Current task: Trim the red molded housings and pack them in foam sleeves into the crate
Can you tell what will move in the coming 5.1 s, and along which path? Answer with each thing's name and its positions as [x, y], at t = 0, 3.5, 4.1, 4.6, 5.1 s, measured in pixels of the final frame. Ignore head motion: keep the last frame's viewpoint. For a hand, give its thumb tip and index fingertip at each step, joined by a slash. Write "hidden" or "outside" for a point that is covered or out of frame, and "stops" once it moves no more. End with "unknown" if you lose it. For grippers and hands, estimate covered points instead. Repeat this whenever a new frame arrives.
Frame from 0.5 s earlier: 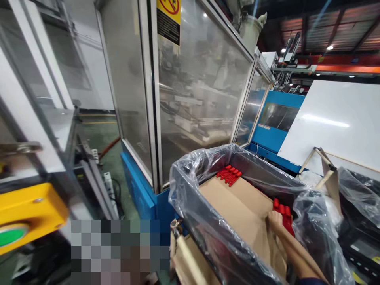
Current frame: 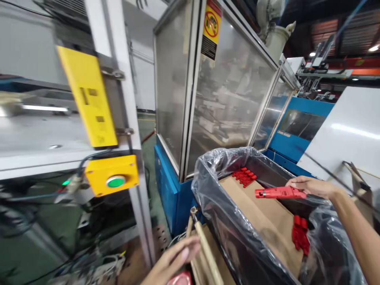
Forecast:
all-red molded housing: [280, 193] outside hidden hidden hidden
right hand: [285, 186]/[287, 193] outside unknown

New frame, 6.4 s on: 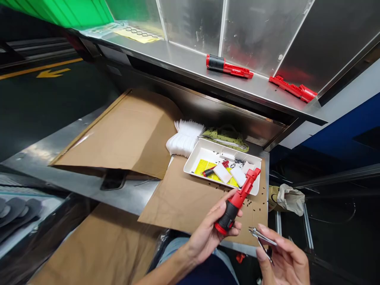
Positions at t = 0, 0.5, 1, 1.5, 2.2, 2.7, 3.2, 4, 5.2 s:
metal nail clippers: [263, 241] [244, 237] [244, 237] [240, 231] [241, 237] [243, 239] [242, 237] [243, 239] [254, 243]
left hand: [226, 202]/[236, 192] [227, 201]/[233, 187] [230, 199]/[241, 193] [233, 198]/[243, 191] [236, 198]/[244, 193] [234, 197]/[243, 192] [235, 200]/[244, 194] [237, 200]/[245, 192] [233, 197]/[244, 194]
right hand: [262, 246]/[275, 245] [241, 245]/[254, 242] [237, 244]/[251, 240] [236, 234]/[247, 233] [238, 241]/[249, 245] [236, 242]/[247, 244] [239, 238]/[248, 245] [236, 241]/[246, 246] [246, 243]/[259, 246]

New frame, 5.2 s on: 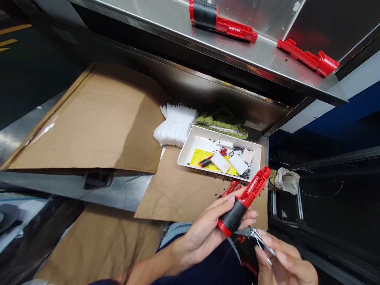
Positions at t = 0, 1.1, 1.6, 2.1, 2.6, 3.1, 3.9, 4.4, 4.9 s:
red housing with black grip: [243, 203] [246, 205] [244, 203] [244, 201] [243, 200] [244, 201] [246, 204] [213, 202] [186, 194]
red housing with black grip: [230, 188] [230, 188] [230, 188] [230, 188] [230, 188] [230, 188] [230, 188] [230, 188] [227, 198]
metal nail clippers: [262, 244] [251, 238] [250, 235] [251, 236] [250, 235] [262, 244] [250, 237] [265, 240] [281, 244]
left hand: [238, 199]/[248, 191] [240, 201]/[251, 192] [239, 198]/[249, 190] [241, 199]/[249, 190] [240, 199]/[249, 189] [240, 199]/[250, 192] [241, 201]/[249, 191] [208, 214]/[215, 194] [222, 194]/[221, 192]
right hand: [255, 247]/[271, 254] [250, 247]/[264, 254] [244, 241]/[258, 245] [248, 242]/[261, 250] [244, 242]/[258, 245] [255, 248]/[269, 256] [245, 242]/[257, 247] unknown

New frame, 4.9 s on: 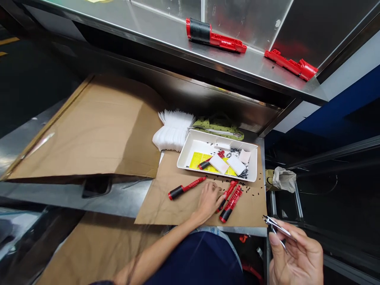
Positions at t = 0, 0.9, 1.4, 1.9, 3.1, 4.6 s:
red housing with black grip: [226, 196] [223, 192] [229, 193] [232, 197] [236, 198] [239, 201]
metal nail clippers: [277, 230] [259, 235] [249, 236] [242, 237] [245, 241] [248, 243]
left hand: [222, 195]/[220, 193] [222, 182]/[233, 193] [230, 194]/[240, 180] [234, 199]/[243, 183] [239, 202]/[245, 186] [237, 193]/[246, 189]
right hand: [270, 234]/[291, 235] [252, 240]/[271, 236] [245, 245]/[259, 243] [236, 246]/[250, 249] [241, 250]/[254, 254] [242, 252]/[255, 255]

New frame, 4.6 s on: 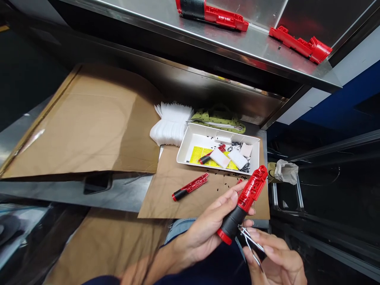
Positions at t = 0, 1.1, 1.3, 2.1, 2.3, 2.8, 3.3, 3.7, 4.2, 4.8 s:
red housing with black grip: [242, 205] [245, 206] [244, 205] [244, 205] [244, 206] [243, 205] [244, 205] [242, 206] [207, 191] [202, 189]
red housing with black grip: [240, 182] [240, 182] [240, 182] [240, 182] [240, 182] [240, 182] [240, 182] [240, 182] [240, 182] [237, 205]
metal nail clippers: [252, 242] [266, 250] [254, 244] [250, 241] [265, 249] [250, 240] [265, 242] [253, 237] [277, 239] [290, 245]
left hand: [240, 191]/[248, 185] [244, 195]/[251, 187] [244, 194]/[250, 186] [247, 197]/[249, 186] [243, 195]/[250, 187] [244, 193]/[250, 186] [239, 191]/[253, 188] [240, 191]/[252, 186] [207, 198]/[209, 183] [235, 206]/[235, 197]
right hand: [245, 251]/[260, 255] [260, 262]/[273, 265] [249, 253]/[263, 254] [247, 246]/[256, 251] [258, 256]/[271, 261] [244, 246]/[256, 249] [265, 250]/[280, 250] [248, 245]/[263, 246] [270, 248]/[292, 250] [284, 250]/[305, 252]

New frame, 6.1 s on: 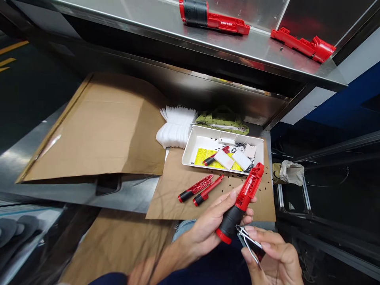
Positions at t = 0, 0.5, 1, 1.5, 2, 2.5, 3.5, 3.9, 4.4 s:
metal nail clippers: [249, 241] [249, 242] [255, 245] [252, 244] [252, 246] [257, 248] stops
left hand: [241, 191]/[252, 190] [243, 193]/[254, 198] [245, 193]/[255, 196] [247, 196]/[257, 199] [250, 196]/[258, 202] [251, 195]/[260, 199] [252, 197]/[261, 198] [253, 197]/[263, 195] [254, 198]/[261, 192]
right hand: [246, 249]/[258, 253] [245, 249]/[257, 252] [247, 250]/[260, 253] [247, 252]/[258, 255] [247, 253]/[257, 258] [253, 254]/[265, 255] unknown

